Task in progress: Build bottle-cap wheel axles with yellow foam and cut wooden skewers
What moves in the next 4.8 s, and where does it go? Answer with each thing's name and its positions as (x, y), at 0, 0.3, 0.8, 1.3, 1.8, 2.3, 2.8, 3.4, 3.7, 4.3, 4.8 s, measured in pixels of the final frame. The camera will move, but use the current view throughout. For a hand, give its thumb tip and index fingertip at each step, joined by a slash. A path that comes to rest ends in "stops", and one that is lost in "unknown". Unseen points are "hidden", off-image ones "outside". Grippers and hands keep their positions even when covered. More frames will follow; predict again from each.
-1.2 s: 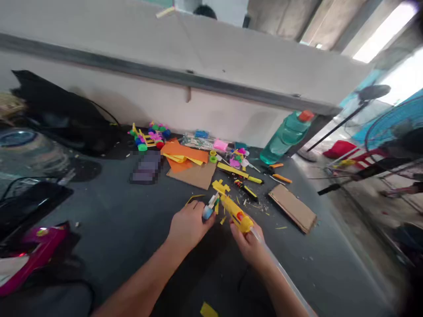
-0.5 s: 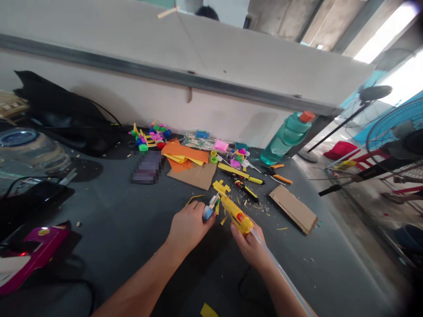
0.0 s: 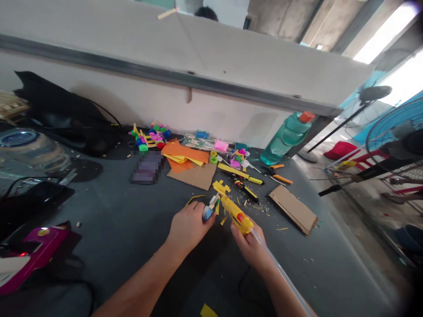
yellow hot glue gun: (237, 215) (236, 216) (233, 219) (231, 221) (231, 221) (233, 220) (233, 219) (235, 218) (235, 218) (232, 218) (252, 216)
left hand: (212, 213)/(203, 216) (211, 213)/(203, 216) (211, 213)/(202, 216) (210, 213)/(202, 215) (210, 213)/(202, 215) (210, 212)/(202, 216) (211, 212)/(202, 216) (211, 213)/(202, 216) (212, 213)/(203, 216) (209, 210)/(201, 215) (208, 205)/(199, 214)
right hand: (233, 226)/(232, 229) (233, 227)/(231, 228) (231, 229)/(230, 229) (230, 231)/(233, 236) (229, 231)/(231, 236) (231, 230)/(233, 233) (231, 229)/(232, 233) (232, 228)/(231, 229) (232, 227)/(230, 228) (230, 229)/(230, 231) (246, 226)/(236, 217)

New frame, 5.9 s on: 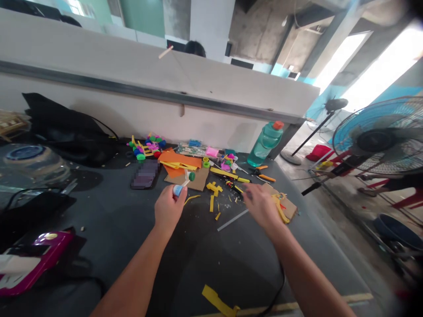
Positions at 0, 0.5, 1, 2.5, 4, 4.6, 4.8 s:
stick frame with bottle-cap wheels: (184, 183) (188, 187) (202, 202) (200, 202) (202, 215) (205, 212) (206, 211)
thin yellow crossbar stick: hidden (215, 178) (232, 187) (203, 189) (204, 200) (204, 195) (205, 193)
left hand: (184, 189)/(180, 195) (190, 193)/(186, 194) (203, 209)/(197, 210) (202, 212)/(196, 210) (199, 203)/(211, 194) (200, 194)/(208, 194) (201, 193)/(208, 192)
right hand: (245, 195)/(244, 188) (222, 186)/(221, 189) (238, 194)/(240, 194) (216, 200)/(217, 190) (225, 195)/(226, 195) (217, 203)/(219, 202) (213, 201)/(214, 202)

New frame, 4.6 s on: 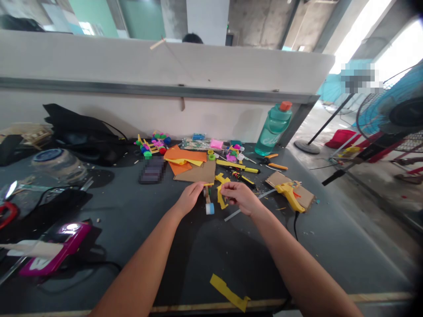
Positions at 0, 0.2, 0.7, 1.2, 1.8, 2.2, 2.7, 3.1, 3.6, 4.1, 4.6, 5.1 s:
short yellow foam strip: (221, 197) (217, 198) (210, 197) (210, 197) (210, 197) (210, 200) stops
left hand: (203, 184)/(211, 184) (203, 183)/(211, 182) (203, 184)/(212, 182) (203, 184)/(211, 183) (203, 184)/(211, 184) (204, 185)/(211, 187) (204, 185)/(211, 188) (205, 187)/(212, 188) (209, 189)/(211, 186) stops
right hand: (220, 191)/(222, 191) (216, 190)/(217, 191) (210, 191)/(210, 192) (211, 191)/(218, 190) (210, 192)/(218, 191) (210, 192)/(218, 191) (210, 192)/(218, 191) (211, 192)/(218, 191) (211, 192)/(218, 191) (211, 192)/(218, 191) (213, 189)/(216, 185) (214, 186)/(209, 186)

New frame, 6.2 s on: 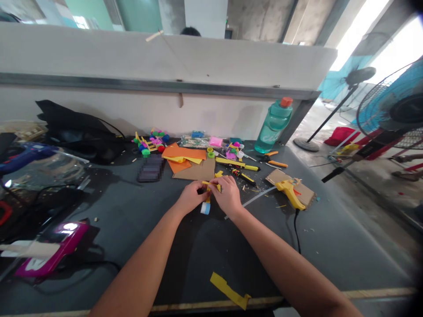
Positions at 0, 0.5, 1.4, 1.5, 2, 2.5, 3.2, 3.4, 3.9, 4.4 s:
stick frame with bottle-cap wheels: (207, 202) (206, 199) (214, 191) (215, 191) (215, 190) stops
right hand: (211, 185)/(210, 185) (214, 183)/(212, 184) (219, 181)/(220, 182) stops

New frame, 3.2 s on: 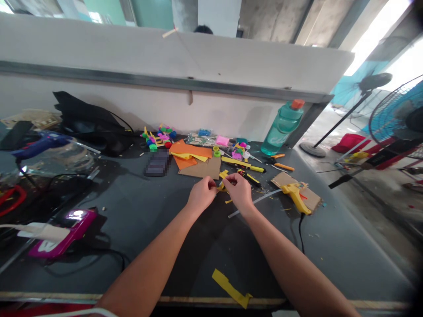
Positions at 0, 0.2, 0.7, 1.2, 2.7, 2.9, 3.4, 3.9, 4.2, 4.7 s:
stick frame with bottle-cap wheels: (220, 188) (221, 187) (221, 188) (222, 186) (221, 179) stops

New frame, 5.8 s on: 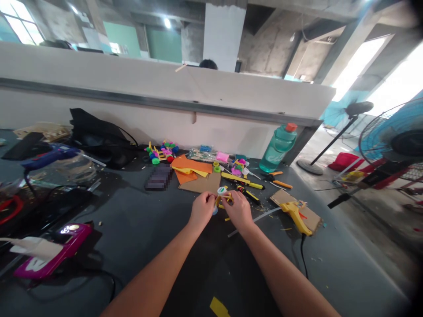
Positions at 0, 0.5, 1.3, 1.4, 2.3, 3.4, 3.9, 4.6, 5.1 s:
stick frame with bottle-cap wheels: (219, 199) (218, 203) (219, 208) (219, 208) (223, 213) (227, 212) (215, 214) stops
thin yellow crossbar stick: hidden hidden hidden hidden (226, 194) (227, 194) (217, 199) stops
short yellow foam strip: (221, 203) (222, 204) (222, 206) (222, 206) (224, 209) (226, 208) (217, 211) stops
left hand: (213, 196)/(217, 199) (217, 198)/(218, 202) (221, 201)/(225, 204) (221, 201)/(225, 204) (225, 206)/(229, 208) (222, 202)/(222, 206) (215, 203)/(217, 203) (217, 210)/(220, 210) (216, 210)/(219, 210)
right hand: (225, 198)/(223, 198) (224, 199)/(224, 199) (225, 199)/(230, 204) (225, 198)/(230, 204) (225, 197)/(224, 197) (225, 197)/(224, 198) (221, 203)/(218, 200) (221, 209)/(222, 213) (221, 209)/(222, 212)

